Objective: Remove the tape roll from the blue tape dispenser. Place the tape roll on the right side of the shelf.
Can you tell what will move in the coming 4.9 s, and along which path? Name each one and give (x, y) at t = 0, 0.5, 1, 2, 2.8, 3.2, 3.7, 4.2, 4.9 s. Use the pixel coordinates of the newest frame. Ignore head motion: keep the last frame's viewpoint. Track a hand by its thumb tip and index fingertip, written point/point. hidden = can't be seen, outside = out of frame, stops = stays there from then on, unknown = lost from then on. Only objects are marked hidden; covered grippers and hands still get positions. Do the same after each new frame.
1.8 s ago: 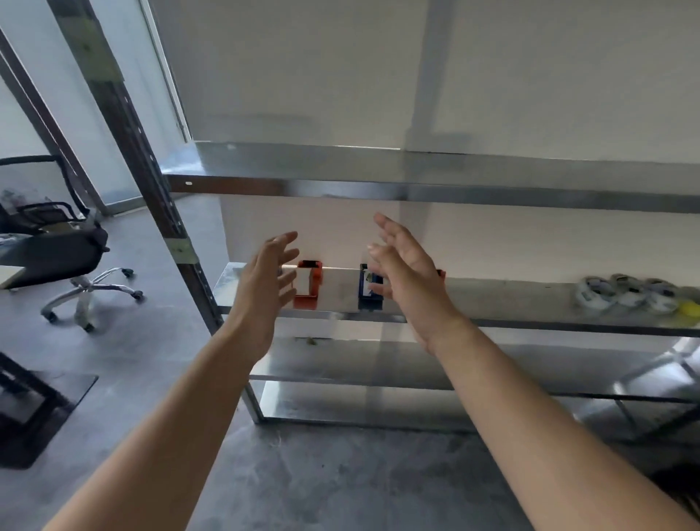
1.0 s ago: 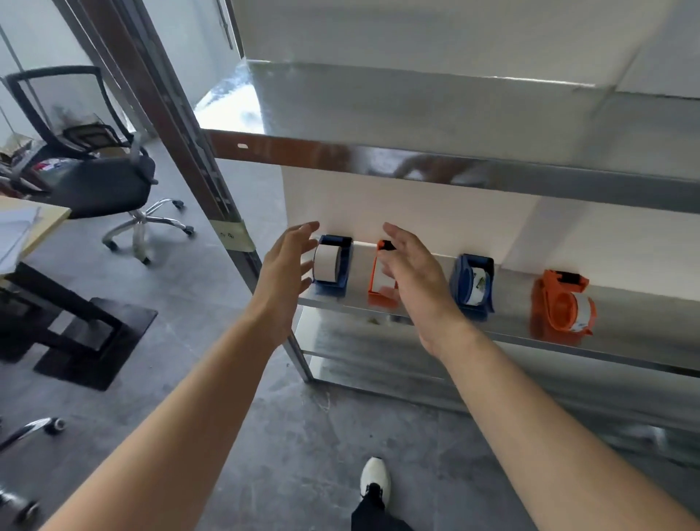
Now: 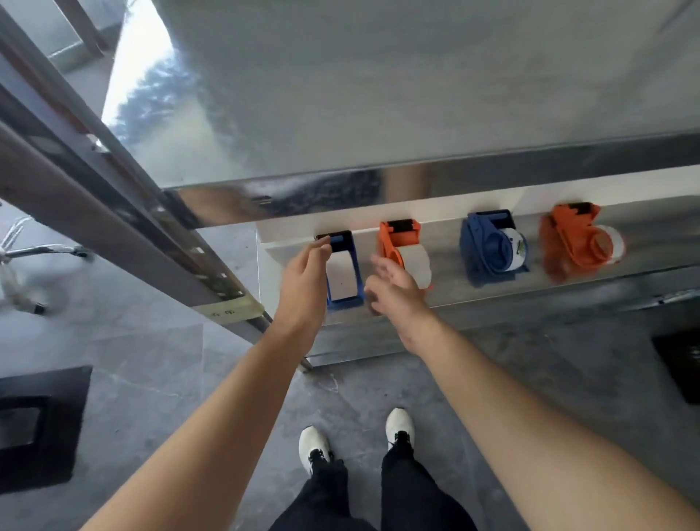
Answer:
blue tape dispenser: (341, 269) (339, 267) (333, 265) (328, 265) (332, 264) (329, 263) (330, 253) (330, 260) (352, 283)
thin white tape roll: (341, 275) (338, 277) (326, 276) (325, 282) (323, 283) (324, 282) (322, 279) (326, 263) (387, 251)
left hand: (320, 249)/(333, 235) (328, 273)/(322, 256) (338, 270)/(315, 266) (302, 289)/(309, 282) (301, 289)/(310, 283) (303, 285)/(312, 280) (298, 279)/(314, 287) (299, 264)/(313, 274) (355, 253)/(368, 229)
right hand: (365, 283)/(370, 254) (366, 291)/(359, 289) (358, 290)/(357, 278) (341, 287)/(349, 274) (368, 278)/(371, 260) (348, 260)/(348, 245) (334, 278)/(338, 253) (342, 268)/(340, 252) (409, 252)/(419, 239)

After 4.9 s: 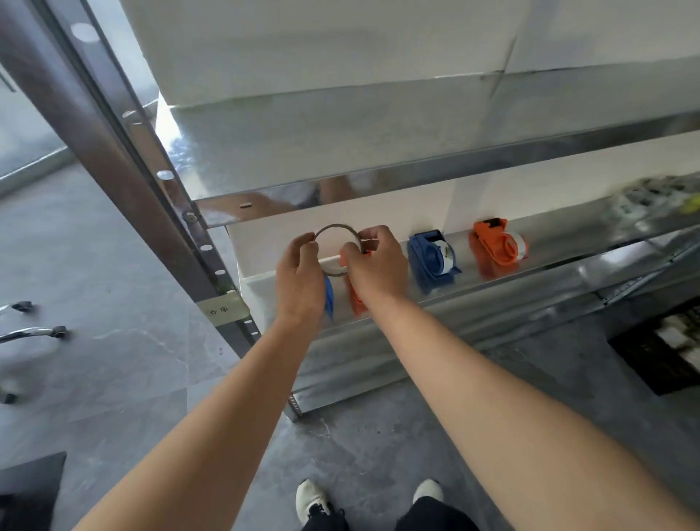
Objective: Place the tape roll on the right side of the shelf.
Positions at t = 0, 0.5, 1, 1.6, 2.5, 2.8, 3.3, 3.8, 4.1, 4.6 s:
thin white tape roll: (337, 250) (410, 246) (504, 240) (567, 213) (644, 207) (644, 202) (632, 199) (624, 203) (620, 209) (613, 207)
left hand: (311, 245)/(320, 234) (395, 243)/(402, 229) (501, 236)/(506, 226) (563, 196)/(575, 198) (644, 190)/(648, 192) (639, 184)/(640, 187) (628, 184)/(636, 184) (626, 189)/(639, 189) (623, 195)/(629, 197) (614, 196)/(625, 196)
right hand: (351, 246)/(358, 238) (431, 242)/(434, 226) (539, 233)/(538, 222) (598, 209)/(600, 198) (681, 197)/(681, 189) (676, 191)/(677, 185) (660, 187)/(651, 187) (647, 195)/(638, 199) (643, 202)/(633, 204) (637, 204)/(629, 203)

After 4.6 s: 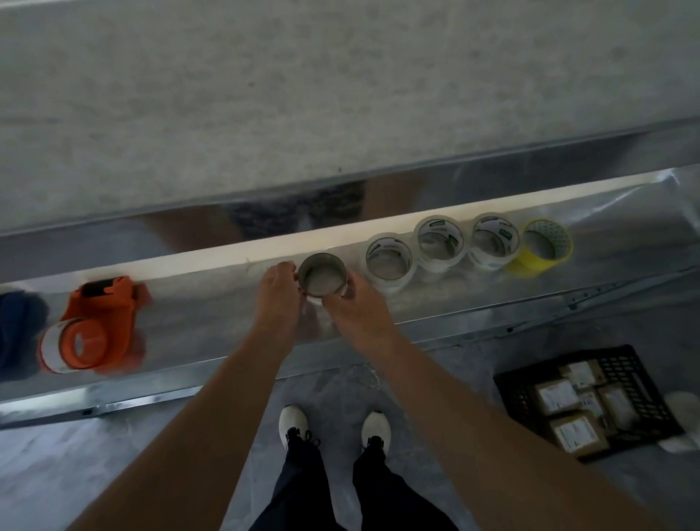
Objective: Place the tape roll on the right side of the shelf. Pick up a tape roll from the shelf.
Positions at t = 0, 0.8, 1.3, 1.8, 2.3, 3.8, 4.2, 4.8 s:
clear tape roll with printed core: (388, 262) (388, 262) (389, 265) (384, 251) (378, 246) outside outside hidden
left hand: (291, 270)/(303, 275) (372, 236)/(369, 238) (373, 244)/(367, 250) (378, 258)/(372, 244) (350, 246)/(349, 224) outside unknown
right hand: (322, 292)/(331, 280) (408, 263)/(421, 257) (401, 265)/(420, 250) (399, 259)/(408, 253) (398, 249)/(414, 242) outside unknown

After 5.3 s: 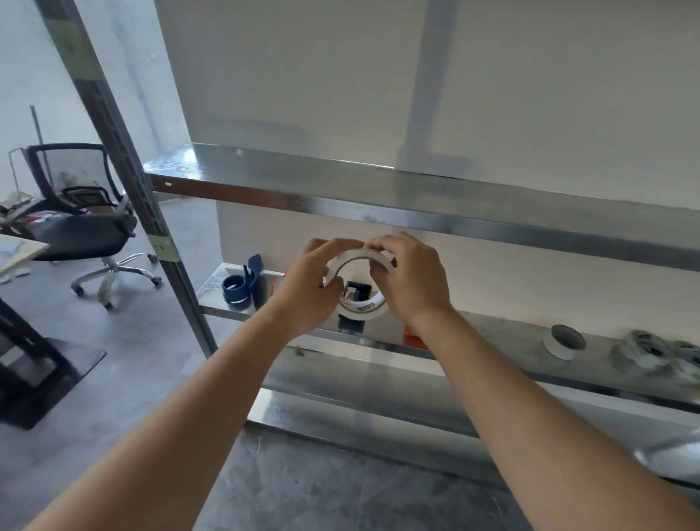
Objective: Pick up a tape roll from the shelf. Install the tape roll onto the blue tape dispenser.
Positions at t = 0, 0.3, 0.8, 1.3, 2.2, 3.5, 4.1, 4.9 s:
clear tape roll with printed core: (361, 284) (330, 261) (269, 243) (199, 242) (226, 267) (228, 277) (230, 280) (233, 281)
left hand: (337, 279)/(363, 246) (312, 260)/(309, 235) (253, 246)/(241, 233) (181, 234)/(182, 224) (210, 263)/(220, 258) (213, 275)/(220, 271) (216, 276)/(221, 273) (215, 269)/(222, 276)
right hand: (368, 259)/(367, 243) (341, 245)/(336, 226) (284, 230)/(278, 210) (212, 231)/(212, 213) (233, 262)/(240, 248) (245, 275)/(245, 270) (249, 277)/(250, 266) (248, 284)/(255, 264)

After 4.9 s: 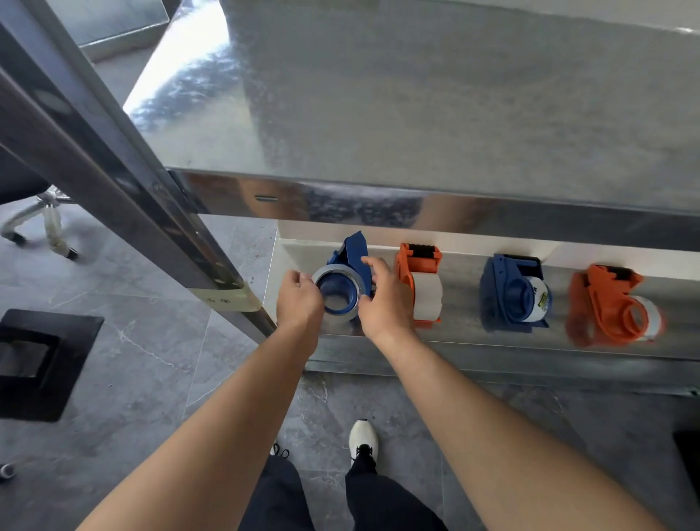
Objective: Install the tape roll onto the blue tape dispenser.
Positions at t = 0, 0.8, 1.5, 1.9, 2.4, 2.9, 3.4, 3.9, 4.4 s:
blue tape dispenser: (345, 276) (342, 283) (348, 285) (350, 288) (351, 290) (349, 290) stops
clear tape roll with printed core: (338, 292) (343, 304) (349, 308) (349, 315) (349, 320) (346, 319) (342, 320) (341, 318) (340, 312)
left hand: (299, 274)/(312, 282) (339, 278)/(330, 289) (354, 296)/(359, 304) (354, 315)/(359, 311) (353, 325)/(356, 317) (350, 332)/(352, 317) (344, 336)/(350, 317) (343, 339)/(347, 318) (348, 287)/(341, 314)
right hand: (367, 295)/(366, 255) (371, 275)/(366, 279) (358, 275)/(363, 293) (350, 280)/(360, 293) (350, 291)/(369, 295) (362, 278)/(365, 284) (355, 287)/(359, 286) (363, 281)/(362, 283) (356, 262)/(358, 269)

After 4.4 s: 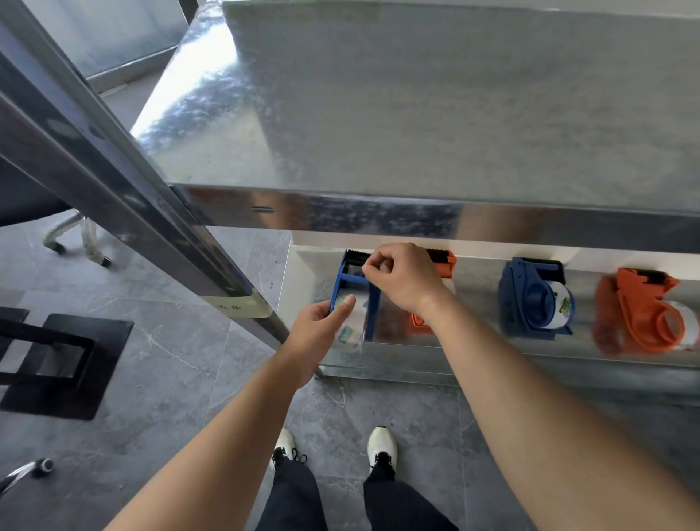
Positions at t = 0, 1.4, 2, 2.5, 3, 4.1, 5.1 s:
blue tape dispenser: (357, 293) (349, 293) (349, 298) (351, 305) (346, 313) (330, 289) (343, 278)
clear tape roll with printed core: (351, 317) (346, 316) (345, 322) (346, 330) (340, 337) (330, 308) (341, 288)
left hand: (358, 293)/(353, 319) (345, 316)/(351, 316) (348, 330)/(352, 323) (345, 342)/(350, 333) (336, 355)/(344, 339) (334, 312)/(332, 308) (337, 271)/(344, 284)
right hand: (366, 267)/(368, 274) (375, 235)/(374, 242) (375, 226)/(375, 232) (381, 221)/(379, 231) (364, 279)/(367, 280) (351, 248)/(342, 266) (359, 257)/(357, 256)

